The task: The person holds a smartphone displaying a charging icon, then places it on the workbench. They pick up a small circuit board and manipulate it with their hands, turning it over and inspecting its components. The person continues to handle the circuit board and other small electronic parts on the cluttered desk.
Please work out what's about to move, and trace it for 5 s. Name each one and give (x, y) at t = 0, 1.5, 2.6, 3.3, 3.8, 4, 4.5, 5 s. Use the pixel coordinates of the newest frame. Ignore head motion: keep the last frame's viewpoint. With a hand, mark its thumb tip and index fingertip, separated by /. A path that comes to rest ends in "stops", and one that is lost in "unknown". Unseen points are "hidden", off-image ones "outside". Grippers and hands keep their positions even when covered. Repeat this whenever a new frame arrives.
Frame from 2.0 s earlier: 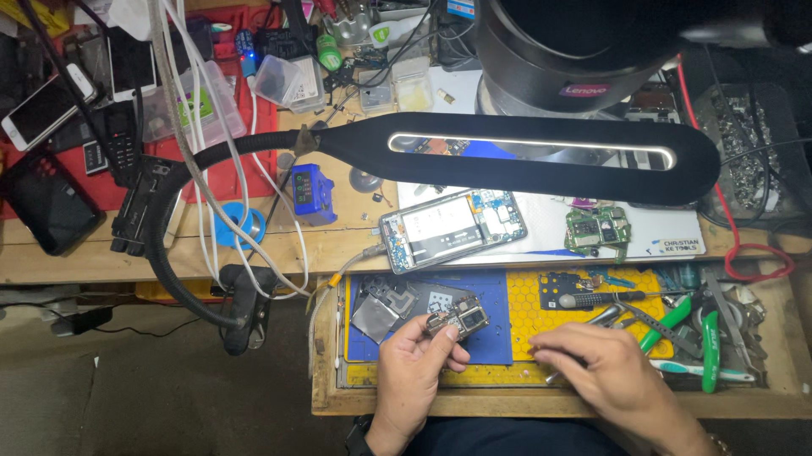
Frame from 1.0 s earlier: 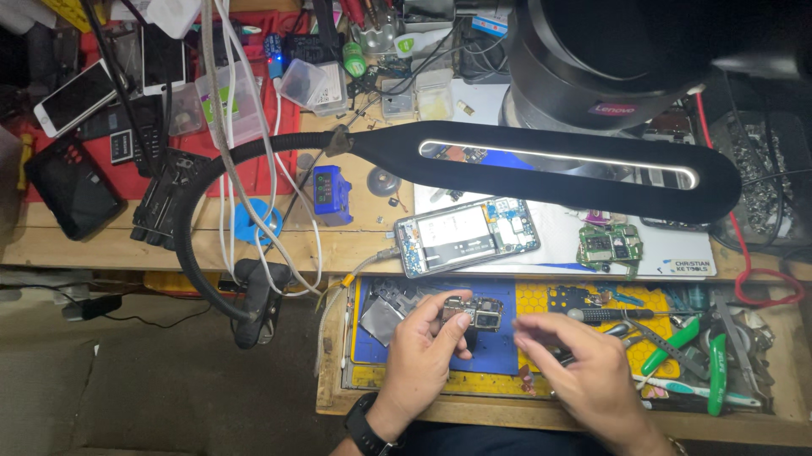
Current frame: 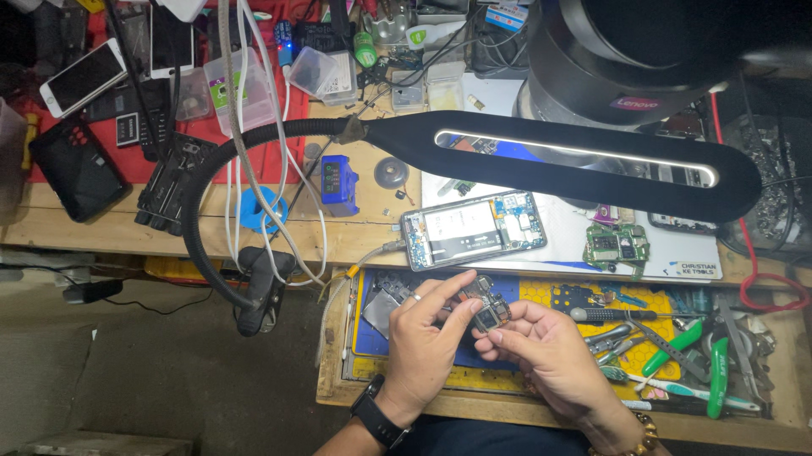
small circuit board with silver shields and black chip: (486, 304) (492, 310) (637, 250) (625, 243) (620, 245) (630, 246) stops
dark circuit board with pink paste and copper patch: (475, 144) (475, 144) (475, 144) (474, 175) (474, 195) (474, 203) (520, 323) (508, 317)
left hand: (475, 304)/(475, 272) (467, 325)/(464, 323) (490, 334)/(489, 322) (477, 157)/(478, 145) (458, 136)/(450, 136) (452, 189)/(446, 199) (493, 316)/(506, 315) (477, 308)/(487, 302)
right hand: (497, 330)/(489, 321) (525, 317)/(517, 302) (664, 267)/(667, 255) (654, 255)/(659, 247) (653, 257)/(656, 252) (649, 278)/(653, 265) (546, 328)/(539, 305) (545, 330)/(528, 319)

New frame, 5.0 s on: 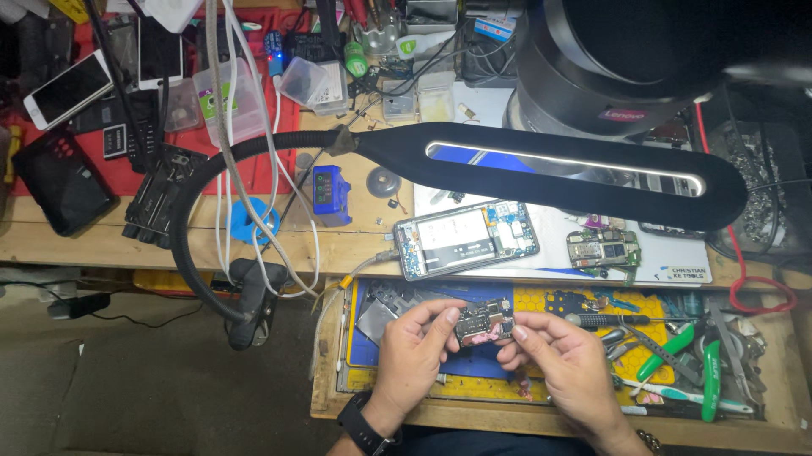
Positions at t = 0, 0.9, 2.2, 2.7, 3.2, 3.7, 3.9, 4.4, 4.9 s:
dark circuit board with pink paste and copper patch: (483, 322) (484, 321) (499, 328) (499, 326) (500, 325) (495, 315) stops
left hand: (455, 314)/(466, 307) (455, 314)/(465, 307) (477, 339)/(479, 339) (477, 338)/(479, 338) (476, 337)/(478, 336) (460, 320)/(467, 315) stops
right hand: (523, 334)/(506, 323) (522, 331)/(506, 319) (529, 314)/(519, 297) (527, 313)/(515, 297) (528, 311)/(519, 296) (535, 319)/(526, 301) (535, 330)/(525, 312) (532, 331)/(524, 315) (531, 326)/(521, 308)

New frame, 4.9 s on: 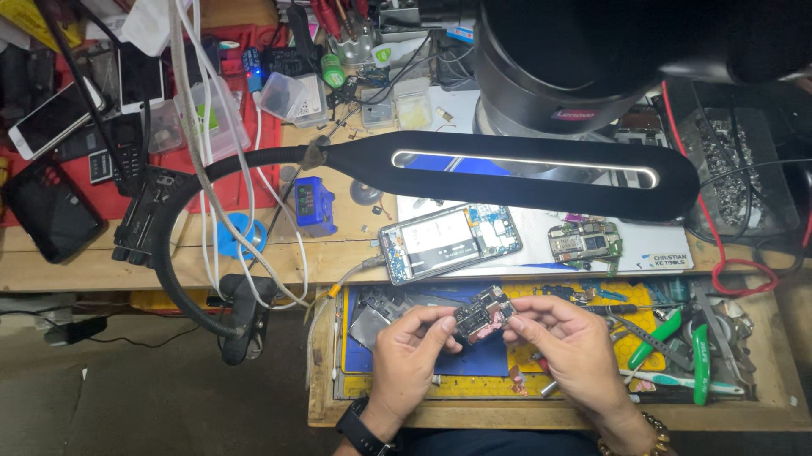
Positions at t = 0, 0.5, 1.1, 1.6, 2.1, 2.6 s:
dark circuit board with pink paste and copper patch: (483, 314) (470, 318) (493, 323) (589, 244) stops
left hand: (450, 322)/(456, 311) (437, 315)/(443, 301) (476, 353)/(471, 302) (472, 354)/(468, 320) (470, 347)/(467, 328) (430, 320)/(429, 313)
right hand: (520, 322)/(510, 305) (501, 337)/(494, 295) (512, 346)/(516, 293) (606, 264)/(629, 255) (600, 268)/(607, 251) (511, 328)/(513, 314)

